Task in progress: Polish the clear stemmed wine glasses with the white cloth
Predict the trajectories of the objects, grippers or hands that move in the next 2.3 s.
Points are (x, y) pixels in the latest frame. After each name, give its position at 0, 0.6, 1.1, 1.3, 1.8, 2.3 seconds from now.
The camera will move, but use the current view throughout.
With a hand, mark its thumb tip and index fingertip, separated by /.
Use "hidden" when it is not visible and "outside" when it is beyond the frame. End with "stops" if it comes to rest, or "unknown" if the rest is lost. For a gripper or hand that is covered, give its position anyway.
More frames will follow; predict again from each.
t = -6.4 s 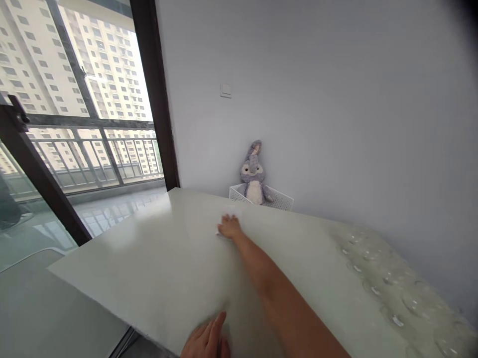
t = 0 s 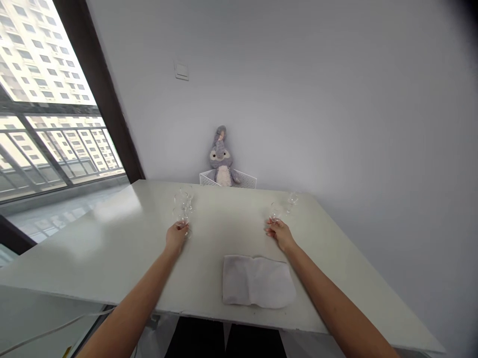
clear stemmed wine glass: (292, 202) (292, 202) (291, 204) (292, 203) (253, 216) (218, 235)
clear stemmed wine glass: (274, 217) (243, 227) (192, 235) (189, 236) (176, 229) (170, 225)
left hand: (189, 226)/(187, 224) (176, 225)/(171, 217) (175, 253)/(171, 242) (194, 252)/(182, 237) (183, 239)/(182, 232) (168, 240)/(167, 229)
right hand: (269, 224)/(270, 220) (240, 241)/(235, 232) (291, 213)/(299, 207) (287, 208)/(296, 202) (251, 226)/(250, 218) (217, 250)/(215, 239)

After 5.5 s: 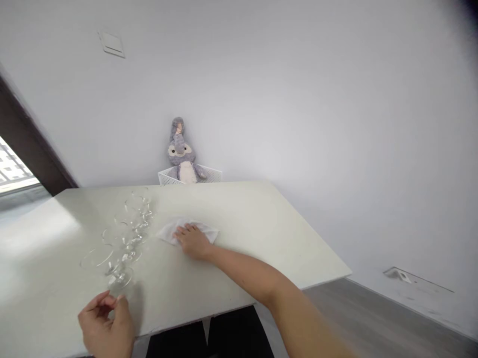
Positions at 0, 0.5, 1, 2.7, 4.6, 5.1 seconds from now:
white cloth: (187, 233) (286, 229) (261, 246) (233, 221) (192, 246) (198, 241)
clear stemmed wine glass: (119, 272) (119, 272) (119, 272) (193, 214) (194, 224) (193, 223)
left hand: (125, 297)/(109, 293) (125, 297)/(111, 291) (122, 295)/(106, 291) (187, 213)/(188, 210) (194, 217)/(200, 214) (196, 218)/(202, 212)
right hand: (181, 241)/(174, 235) (291, 229)/(282, 221) (258, 249)/(256, 238) (221, 210)/(216, 212) (199, 232)/(198, 233) (203, 226)/(200, 230)

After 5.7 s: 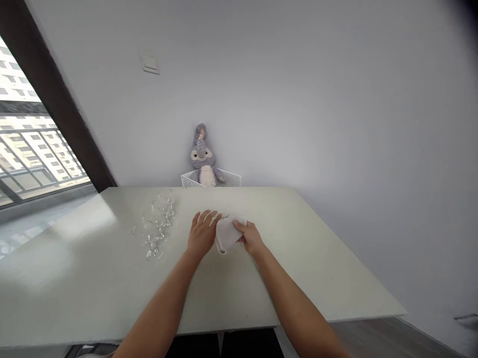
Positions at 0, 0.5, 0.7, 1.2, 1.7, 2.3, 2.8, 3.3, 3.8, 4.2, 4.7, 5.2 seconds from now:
white cloth: (229, 233) (244, 239) (255, 231) (238, 246) (227, 237) (228, 243) (218, 256) (211, 240) (218, 252) (219, 255) (219, 255) (215, 253)
clear stemmed wine glass: (223, 225) (231, 231) (230, 223) (229, 232) (226, 218) (221, 225) (212, 225) (194, 222) (202, 225) (262, 198) (269, 198) (268, 197)
left hand: (217, 227)/(222, 217) (224, 237)/(223, 227) (221, 233)/(220, 225) (221, 234)/(220, 236) (217, 232)/(221, 224) (223, 224)/(220, 214) (215, 223)/(218, 218) (195, 215)/(192, 217) (214, 224)/(200, 216) (224, 229)/(216, 216) (220, 229)/(217, 218) (196, 227)/(194, 222)
right hand: (233, 222)/(231, 224) (246, 238)/(241, 240) (257, 232)/(245, 225) (228, 243)/(226, 230) (231, 224)/(229, 218) (226, 234)/(228, 236) (221, 249)/(217, 246) (222, 245)/(213, 237) (220, 230)/(220, 224) (258, 204)/(256, 204) (269, 203)/(270, 201) (218, 250)/(225, 252)

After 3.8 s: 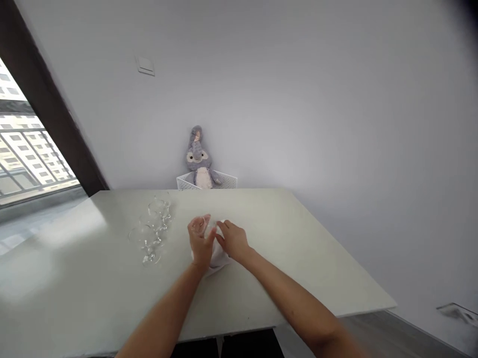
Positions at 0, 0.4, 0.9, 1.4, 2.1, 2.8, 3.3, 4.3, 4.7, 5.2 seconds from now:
white cloth: (217, 255) (219, 257) (219, 257) (214, 256) (232, 237) (250, 226) (229, 252) (222, 250) (226, 250) (231, 241)
clear stemmed wine glass: (202, 228) (259, 199) (266, 199) stops
clear stemmed wine glass: (140, 245) (140, 245) (140, 245) (140, 245) (145, 242) (223, 216) (225, 223) (224, 228) (224, 228) (233, 226)
left hand: (213, 226)/(200, 218) (223, 231)/(214, 218) (219, 231)/(215, 220) (196, 229)/(194, 225) (129, 253)/(143, 250) (217, 216)/(216, 212) (226, 227)/(225, 218) (222, 224)/(226, 221) (225, 227)/(225, 218) (222, 233)/(220, 224)
right hand: (219, 232)/(218, 226) (255, 205)/(254, 205) (267, 204)/(268, 202) (218, 252)/(225, 254) (236, 226)/(237, 223) (245, 220)/(244, 211) (225, 235)/(224, 236) (223, 240)/(226, 242) (229, 232)/(226, 237) (236, 230)/(233, 231)

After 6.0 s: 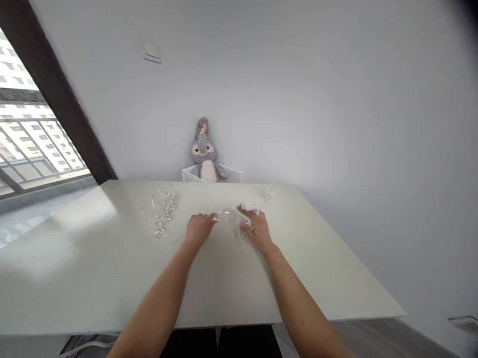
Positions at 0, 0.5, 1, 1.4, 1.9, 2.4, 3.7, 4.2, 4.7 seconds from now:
white cloth: (246, 220) (254, 235) (233, 238) (231, 250) (237, 249) (244, 264) (216, 270) stops
clear stemmed wine glass: (228, 216) (246, 234) (238, 213) (222, 218) (220, 216) (221, 222) (267, 201) (276, 201) (270, 204)
left hand: (216, 221)/(216, 217) (234, 236)/(236, 231) (231, 225)/(232, 217) (229, 220)/(224, 210) (224, 216)/(220, 211) (222, 235)/(226, 215) (221, 240)/(209, 221) (196, 256)/(183, 244) (148, 237)/(155, 237)
right hand: (240, 223)/(237, 211) (248, 217)/(247, 226) (234, 222)/(229, 221) (226, 232)/(227, 233) (229, 235)/(228, 232) (230, 252)/(227, 249) (259, 212)/(258, 215) (271, 207)/(269, 210) (234, 238)/(233, 240)

